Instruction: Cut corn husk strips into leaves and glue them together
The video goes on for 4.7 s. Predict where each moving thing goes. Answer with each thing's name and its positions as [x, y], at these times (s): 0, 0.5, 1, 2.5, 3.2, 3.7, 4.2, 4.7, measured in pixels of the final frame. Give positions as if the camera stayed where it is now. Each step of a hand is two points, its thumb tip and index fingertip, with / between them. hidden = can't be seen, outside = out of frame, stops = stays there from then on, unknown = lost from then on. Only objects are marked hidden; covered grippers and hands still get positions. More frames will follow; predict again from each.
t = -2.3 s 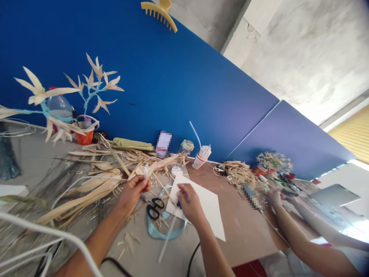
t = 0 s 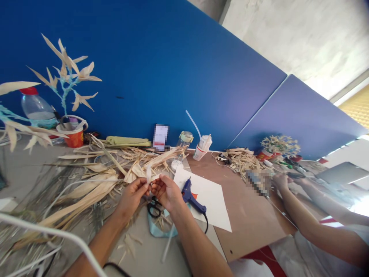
corn husk leaf cluster: [150, 176] [150, 178] [148, 178] [128, 166] [124, 167] [122, 167] [123, 168] [134, 174]
wide corn husk piece: hidden hidden hidden [139, 173] [139, 173] [139, 173] [144, 165] [148, 179]
left hand: [152, 185]/[151, 183] [151, 183]/[153, 185] [150, 184]/[148, 185] [132, 176]/[133, 172] [132, 173]/[130, 173] [133, 175]/[131, 171] [135, 175]/[134, 173] [149, 184]/[148, 177]
right hand: [159, 174]/[157, 179] [160, 173]/[159, 180] [157, 176]/[156, 183] [162, 174]/[163, 182] [160, 176]/[161, 184] [150, 178]/[150, 175] [145, 172]/[144, 170] [148, 182]/[148, 180]

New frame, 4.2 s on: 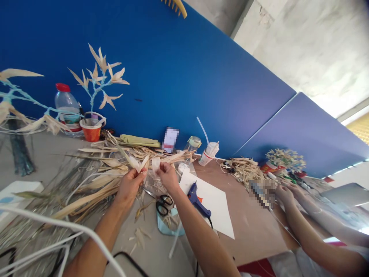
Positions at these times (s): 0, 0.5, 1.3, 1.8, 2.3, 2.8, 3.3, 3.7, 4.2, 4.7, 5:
corn husk leaf cluster: [138, 165] [148, 171] [146, 170] [147, 170] [144, 170] [134, 167] [132, 166] [134, 166] [133, 165] [148, 171] [145, 170]
wide corn husk piece: [156, 164] [160, 177] [160, 180] [159, 180] [157, 181] [149, 174] [146, 171] [146, 174] [147, 172] [155, 173] [154, 173]
left hand: [149, 172]/[147, 170] [161, 182]/[159, 176] [162, 182]/[160, 177] [160, 181]/[156, 179] [160, 182]/[157, 176] [151, 174]/[147, 170] [146, 170]/[141, 168] [148, 173]/[144, 170] [145, 170]/[143, 171] [160, 178]/[157, 179] [159, 179]/[154, 179]
right hand: [156, 171]/[155, 169] [160, 180]/[159, 178] [160, 182]/[161, 184] [160, 183]/[162, 184] [160, 183]/[162, 184] [174, 172]/[173, 176] [156, 187]/[151, 185] [145, 196]/[142, 194] [149, 186]/[146, 189] [167, 173]/[167, 177] [167, 173]/[168, 175]

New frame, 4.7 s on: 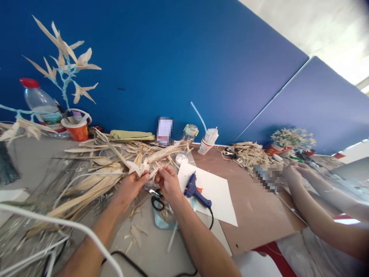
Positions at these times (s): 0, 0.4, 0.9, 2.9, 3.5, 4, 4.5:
corn husk leaf cluster: [138, 168] [134, 166] [127, 166] [124, 165] [132, 166] [138, 167] [139, 167]
left hand: [151, 174]/[150, 174] [151, 174]/[147, 175] [144, 172]/[139, 174] [140, 166]/[138, 173] unknown
right hand: [159, 167]/[160, 171] [159, 168]/[161, 170] [156, 173]/[157, 171] [156, 172]/[157, 181] [146, 184]/[149, 187] [153, 176]/[155, 179] [153, 176]/[156, 179]

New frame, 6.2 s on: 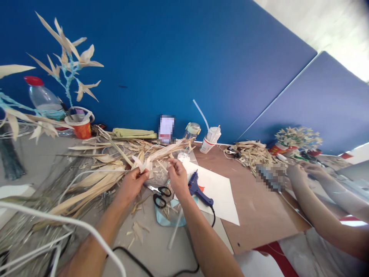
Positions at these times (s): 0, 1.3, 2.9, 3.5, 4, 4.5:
black-handled scissors: [158, 193] [157, 195] [152, 179] stops
right hand: [169, 165]/[168, 161] [168, 200]/[163, 190] [151, 185]/[149, 179] stops

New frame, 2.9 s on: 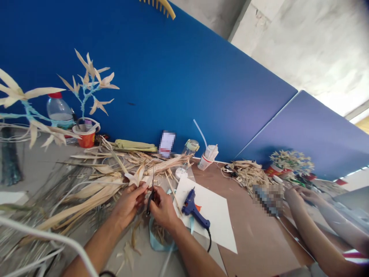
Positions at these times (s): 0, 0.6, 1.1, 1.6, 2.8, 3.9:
corn husk leaf cluster: [135, 178] [136, 179] [136, 179] hidden [113, 170] [119, 172]
right hand: [148, 201]/[147, 194] [149, 199]/[148, 194] [151, 200]/[148, 194] [149, 202]/[148, 194] [155, 204]/[151, 196] [157, 206]/[153, 200]

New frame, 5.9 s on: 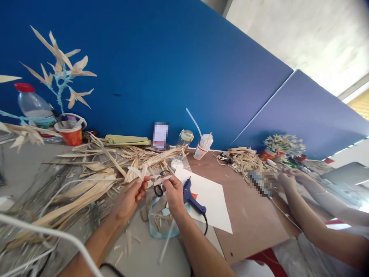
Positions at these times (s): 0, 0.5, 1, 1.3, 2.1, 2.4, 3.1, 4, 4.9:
corn husk leaf cluster: [140, 172] [146, 174] [151, 177] [151, 178] [143, 174] [145, 175] [132, 170] stops
left hand: [145, 178]/[149, 180] [149, 182]/[146, 181] [154, 185]/[151, 185] [154, 186]/[150, 187] [147, 181]/[148, 180] [154, 186]/[151, 183] [142, 178]/[135, 183] stops
right hand: [164, 180]/[163, 184] [162, 180]/[161, 186] [159, 182]/[159, 186] [159, 182]/[159, 186] [160, 180]/[160, 185] [153, 184]/[152, 188] [171, 183]/[169, 178] [173, 182]/[170, 183] [173, 187]/[174, 189]

